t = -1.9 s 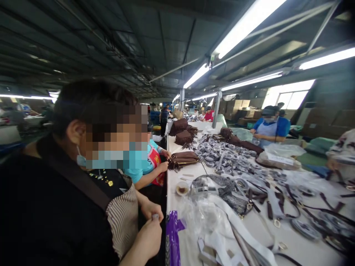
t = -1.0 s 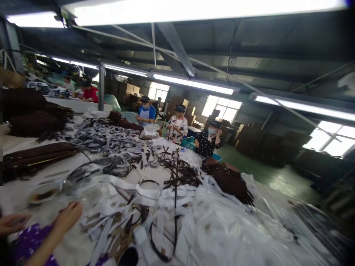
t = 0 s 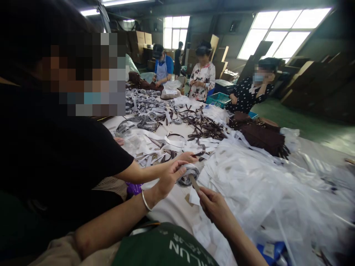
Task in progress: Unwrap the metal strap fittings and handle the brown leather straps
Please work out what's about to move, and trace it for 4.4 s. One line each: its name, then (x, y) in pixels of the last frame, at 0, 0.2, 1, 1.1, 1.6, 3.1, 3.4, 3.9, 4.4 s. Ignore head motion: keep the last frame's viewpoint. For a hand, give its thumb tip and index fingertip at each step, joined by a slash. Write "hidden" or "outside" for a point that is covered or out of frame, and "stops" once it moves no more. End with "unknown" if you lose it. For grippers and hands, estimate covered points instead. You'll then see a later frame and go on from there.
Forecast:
coiled strap in white sleeve: (188, 174) (188, 176) (197, 180) (198, 182) (197, 181) (199, 182) (200, 180) (207, 186) (224, 205)
short tan paper strip: (195, 184) (194, 184) (200, 198) (202, 199) (199, 176) (196, 192) (197, 190) hidden hidden
left hand: (188, 168)/(189, 164) (186, 167)/(188, 164) (198, 181)/(200, 173) (200, 186)/(204, 177) (200, 188)/(199, 171) (195, 179)/(193, 180) (196, 182)/(197, 185) (199, 188)/(203, 183) (219, 209)/(216, 207)
right hand: (196, 191)/(191, 193) (196, 188)/(190, 185) (200, 188)/(196, 188) (202, 189)/(198, 192) (204, 187)/(204, 194) (197, 186)/(195, 184) (198, 186)/(196, 187) (205, 188)/(200, 189) (224, 209)/(217, 207)

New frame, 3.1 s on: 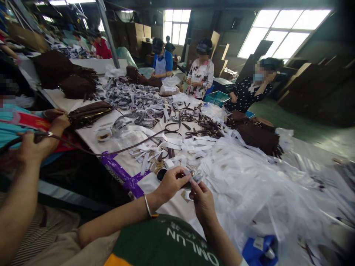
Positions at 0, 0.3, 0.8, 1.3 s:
coiled strap in white sleeve: (195, 179) (196, 177) (203, 183) (218, 201)
left hand: (191, 176)/(189, 177) (192, 179)/(193, 181) (195, 185)/(198, 180) (213, 205)/(211, 203)
right hand: (193, 183)/(191, 181) (194, 182)/(192, 184) (200, 185)/(196, 185) (218, 205)/(211, 203)

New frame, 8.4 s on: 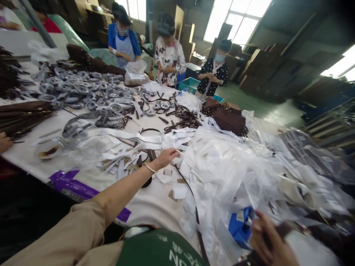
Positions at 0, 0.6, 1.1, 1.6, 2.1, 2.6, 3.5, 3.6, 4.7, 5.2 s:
brown leather strap with metal clasp: hidden (197, 210) (205, 219) (188, 223) (197, 251) (203, 244) (212, 234) (214, 235) (248, 246) (232, 262)
long translucent white sleeve: (176, 157) (174, 201) (173, 204) (153, 195) (159, 204) (182, 210) (187, 217) (188, 218) (184, 231) (179, 241)
left hand: (179, 156)/(179, 159) (179, 196)/(182, 198) (170, 217)/(181, 210) (149, 189)/(153, 183) (138, 193)/(138, 195) (177, 248)/(193, 259) (183, 218)/(182, 218) (183, 218)/(182, 217) (176, 245)/(174, 246) (171, 255)/(178, 254)

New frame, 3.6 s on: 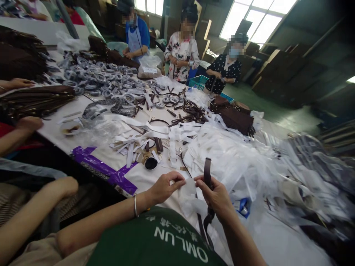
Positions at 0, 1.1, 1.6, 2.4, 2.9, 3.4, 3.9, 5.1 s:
brown leather strap with metal clasp: (210, 196) (236, 198) (222, 208) (200, 224) (192, 211) (184, 206) (171, 198) (173, 196)
long translucent white sleeve: (189, 186) (185, 190) (181, 194) (176, 219) (177, 205) (179, 199) (165, 198) (167, 196)
left hand: (185, 182)/(184, 184) (179, 193)/(177, 198) (176, 195)/(180, 202) (181, 216)/(184, 221) (178, 201)/(177, 210) (177, 198)/(178, 206) (164, 193)/(166, 199) (168, 201)/(167, 198)
right hand: (197, 181)/(195, 181) (242, 205)/(228, 195) unknown

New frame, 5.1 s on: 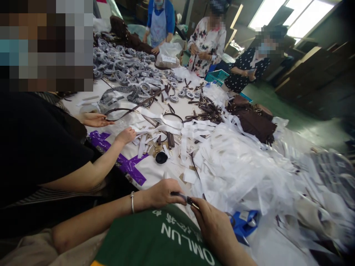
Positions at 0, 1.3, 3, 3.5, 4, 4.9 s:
brown leather strap with metal clasp: (190, 201) (198, 203) outside outside (171, 225) hidden
long translucent white sleeve: (183, 199) (192, 202) outside outside (120, 263) hidden
left hand: (186, 205)/(183, 200) (197, 210)/(205, 199) outside outside (100, 260)/outside unknown
right hand: (195, 210)/(191, 203) (196, 208)/(197, 211) outside outside unknown

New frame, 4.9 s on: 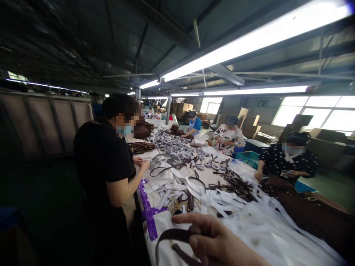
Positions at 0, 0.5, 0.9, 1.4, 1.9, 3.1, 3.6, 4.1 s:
brown leather strap with metal clasp: (176, 235) (167, 252) outside (196, 242) (187, 237) (188, 235) (197, 230) (202, 223)
long translucent white sleeve: hidden hidden outside (150, 257) (169, 249) (175, 250) (180, 243) (184, 229)
right hand: (190, 244)/(176, 221) (178, 265)/(159, 247) (174, 260)/(164, 248) (221, 241)/(207, 226) (190, 234)/(185, 233) (192, 232)/(191, 236) (200, 228)/(195, 214) (206, 217)/(203, 220)

